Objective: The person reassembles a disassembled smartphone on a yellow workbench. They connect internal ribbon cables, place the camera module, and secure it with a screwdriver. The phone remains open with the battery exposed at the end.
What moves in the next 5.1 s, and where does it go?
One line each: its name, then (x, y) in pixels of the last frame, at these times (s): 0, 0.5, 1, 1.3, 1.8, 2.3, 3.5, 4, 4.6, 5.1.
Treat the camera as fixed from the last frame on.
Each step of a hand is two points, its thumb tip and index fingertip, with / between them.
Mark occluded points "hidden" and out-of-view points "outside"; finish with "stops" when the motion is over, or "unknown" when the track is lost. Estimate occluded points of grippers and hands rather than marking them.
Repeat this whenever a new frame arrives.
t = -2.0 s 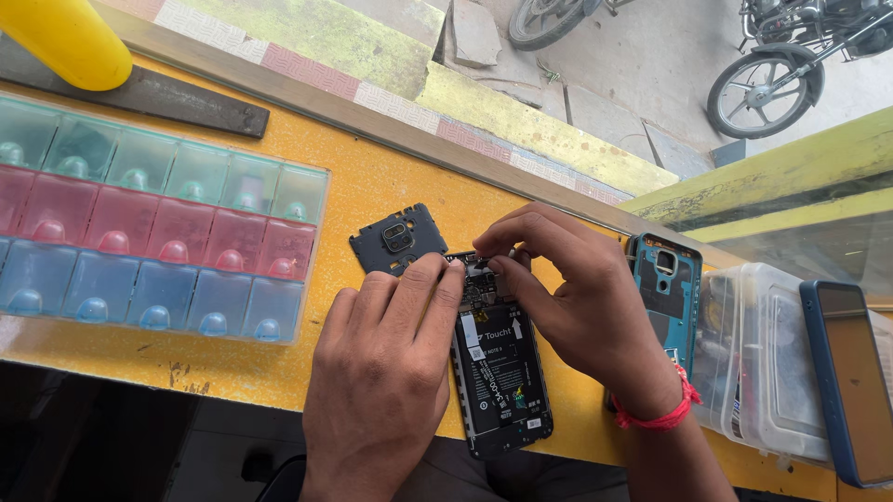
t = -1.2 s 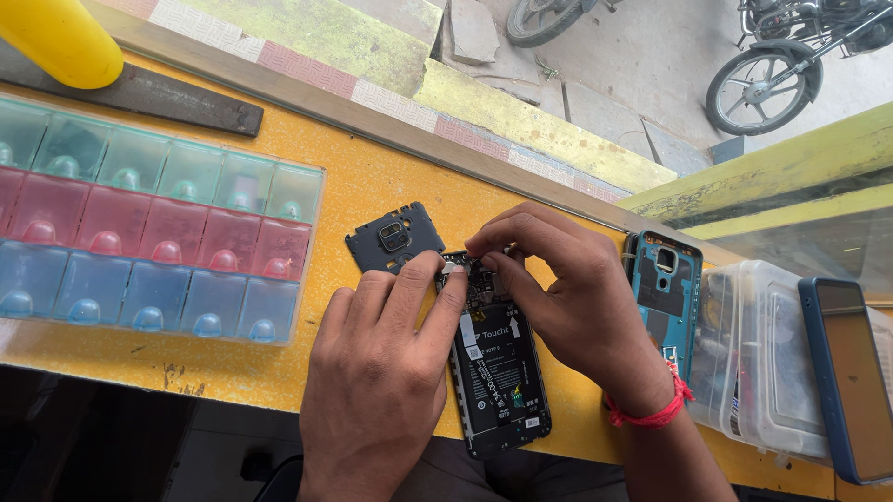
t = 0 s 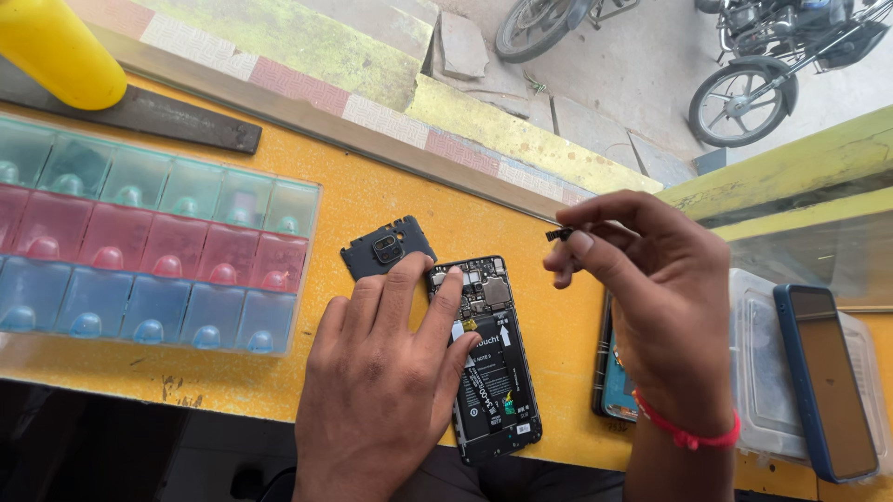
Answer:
opened smartphone with exposed battery: (487, 363) (482, 360) (486, 383) (477, 385) (477, 380) (483, 373) stops
phone motherboard: (477, 289) (477, 289) (473, 309) (468, 318) (465, 310) (496, 340) (488, 356) (486, 361) (487, 359) (495, 362)
small black camera module: (560, 234) (622, 345) stops
left hand: (474, 343)/(452, 275) (476, 346)/(458, 278) (478, 353)/(454, 303) (476, 362)/(442, 305) (478, 360)/(455, 299) (474, 383)/(472, 361) (486, 408)/(470, 368) (468, 417)/(463, 315) (472, 422)/(465, 337) (474, 417)/(469, 337)
right hand: (574, 243)/(569, 218) (628, 363)/(633, 331) (479, 420)/(528, 355) (445, 413)/(502, 352) (442, 408)/(502, 347) (452, 414)/(505, 352) (506, 401)/(550, 378) (509, 399)/(550, 378) (527, 416)/(575, 388) (710, 407)/(724, 397)

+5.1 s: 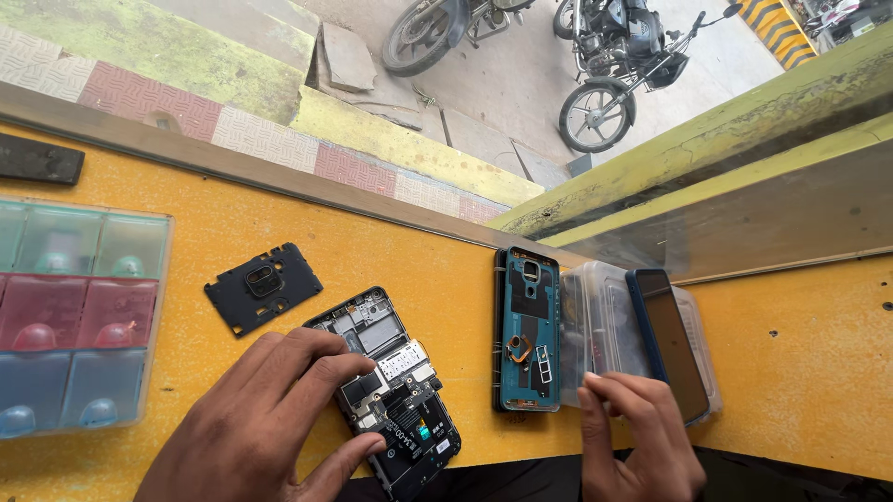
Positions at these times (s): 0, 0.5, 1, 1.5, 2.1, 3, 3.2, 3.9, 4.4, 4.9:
opened smartphone with exposed battery: (381, 390) (383, 393) (365, 403) (361, 402) (344, 406) (344, 408) (347, 409) (353, 396) (353, 391) (362, 388)
phone motherboard: (388, 383) (390, 383) (373, 391) (372, 389) (350, 391) (353, 382) (353, 380) (348, 376) (350, 371) (361, 370)
small black camera module: (513, 342) (514, 353) (508, 352) (494, 376) (397, 388) (367, 386) (364, 386) (362, 395) (364, 385) (370, 391)
left hand: (374, 444)/(361, 362) (374, 446)/(356, 378) (363, 461)/(340, 407) (362, 459)/(341, 403) (348, 457)/(328, 399) (350, 437)/(331, 401) (340, 441)/(334, 403) (347, 432)/(338, 385) (339, 427)/(339, 383) (345, 425)/(342, 382)
right hand: (586, 387)/(595, 376) (515, 371)/(522, 337) (509, 364)/(510, 348) (507, 376)/(506, 368) (411, 403)/(396, 385) (383, 405)/(368, 382) (386, 403)/(368, 379) (382, 410)/(367, 398) (389, 399)/(373, 384) (380, 404)/(377, 386)

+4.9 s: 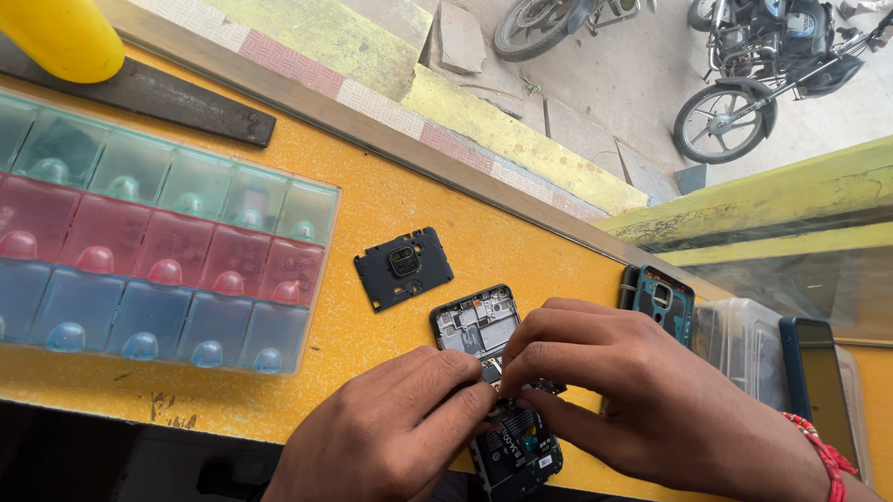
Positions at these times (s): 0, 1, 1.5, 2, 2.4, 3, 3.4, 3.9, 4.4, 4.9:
opened smartphone with exposed battery: (497, 392) (497, 394) (499, 397) (497, 397) (497, 400) (508, 412) (524, 418) stops
phone motherboard: (500, 374) (499, 376) (502, 375) (497, 372) (497, 373) (528, 380) (538, 380) (535, 382) (521, 376) (523, 374)
left hand: (475, 425)/(479, 382) (474, 427)/(486, 378) (482, 430)/(495, 383) (479, 437)/(490, 385) (479, 436)/(495, 384) (490, 421)/(503, 385) (502, 425)/(515, 384) (504, 416)/(508, 381) (510, 397)/(500, 366) (505, 394)/(498, 363)
right hand: (518, 415)/(516, 395) (520, 403)/(518, 396) (521, 406)/(528, 388) (518, 403)/(523, 389) (516, 401)/(521, 386) (656, 442)/(675, 422) (605, 471)/(621, 460) (571, 391)/(583, 356) (560, 368)/(563, 345) (561, 367)/(564, 344)

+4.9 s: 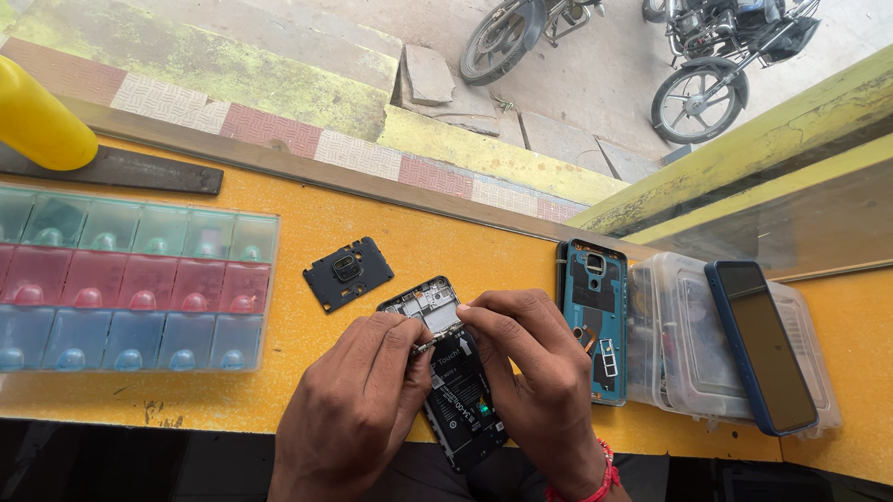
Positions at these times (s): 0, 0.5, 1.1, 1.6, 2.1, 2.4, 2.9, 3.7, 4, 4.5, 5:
opened smartphone with exposed battery: (444, 374) (455, 373) (462, 371) (442, 370) (428, 371) (423, 370) (421, 365) (415, 364) (419, 374) (419, 378) (414, 381)
phone motherboard: (438, 336) (443, 326) (453, 333) (450, 355) (440, 357) (436, 355) (440, 354) (435, 352) (441, 355) (440, 357) (434, 352)
small black camera module: hidden (589, 347) (608, 361) (584, 352) (529, 368) (485, 335) (475, 334) (467, 340) (475, 343) hidden hidden
left hand: (428, 356)/(417, 331) (426, 348)/(419, 325) (431, 360)/(430, 336) (447, 397)/(434, 370) (438, 404)/(425, 376) (424, 401)/(423, 368) (434, 405)/(421, 366) (412, 395)/(411, 357) (418, 385)/(414, 363) stops
right hand: (471, 326)/(465, 304) (608, 343)/(621, 315) (610, 374)/(617, 352) (586, 364)/(594, 355) (536, 373)/(539, 365) (493, 348)/(495, 329) (484, 340)/(487, 321) (479, 341)/(472, 315) (481, 350)/(474, 328) (469, 350)/(454, 330) (465, 352)/(438, 326)

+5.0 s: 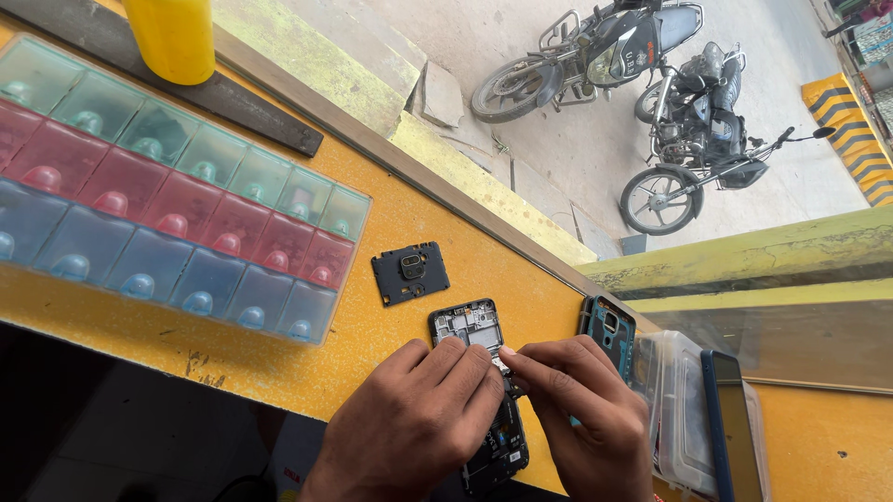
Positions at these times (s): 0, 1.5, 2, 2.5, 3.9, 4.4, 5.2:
left hand: (480, 395)/(479, 375) (474, 394)/(470, 371) (472, 392)/(467, 372) (472, 395)/(463, 389) stops
right hand: (521, 379)/(508, 349) (515, 385)/(506, 366) (509, 384)/(499, 364) (521, 392)/(508, 378) (513, 391)/(515, 378) (523, 395)/(512, 382) (513, 417)/(502, 378)

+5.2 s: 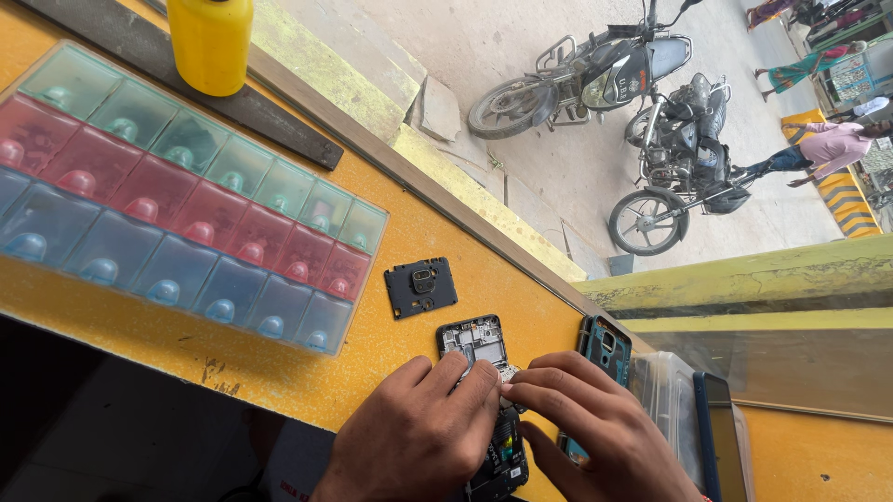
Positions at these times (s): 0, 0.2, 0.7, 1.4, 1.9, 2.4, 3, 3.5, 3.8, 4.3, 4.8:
opened smartphone with exposed battery: (484, 410) (485, 411) (484, 409) (485, 410) (484, 409) (485, 409) (490, 409) (493, 412) (496, 409) (504, 419) (506, 426)
phone motherboard: (502, 381) (502, 380) (499, 383) (502, 389) (500, 390) (505, 393) (503, 362) (485, 344) (486, 344) (492, 350) (495, 359)
small black camera module: hidden hidden hidden hidden hidden hidden hidden (484, 340) (485, 337) (493, 346) (498, 352)
left hand: (484, 409)/(469, 399) (479, 410)/(477, 387) (477, 404)/(474, 382) (477, 402)/(476, 381) (479, 401)/(479, 377) (480, 403)/(479, 381) (477, 386)/(490, 332) (469, 362)/(458, 314) (468, 362)/(462, 318) (480, 374)/(476, 336) (479, 387)/(483, 349)
right hand: (519, 433)/(510, 394) (506, 413)/(515, 391) (505, 400)/(547, 421) (506, 399)/(542, 391) (498, 400)/(561, 434) (504, 399)/(542, 394) (507, 388)/(543, 331) (502, 345)/(509, 313) (507, 353)/(508, 322) (510, 362)/(514, 326) (510, 365)/(512, 333)

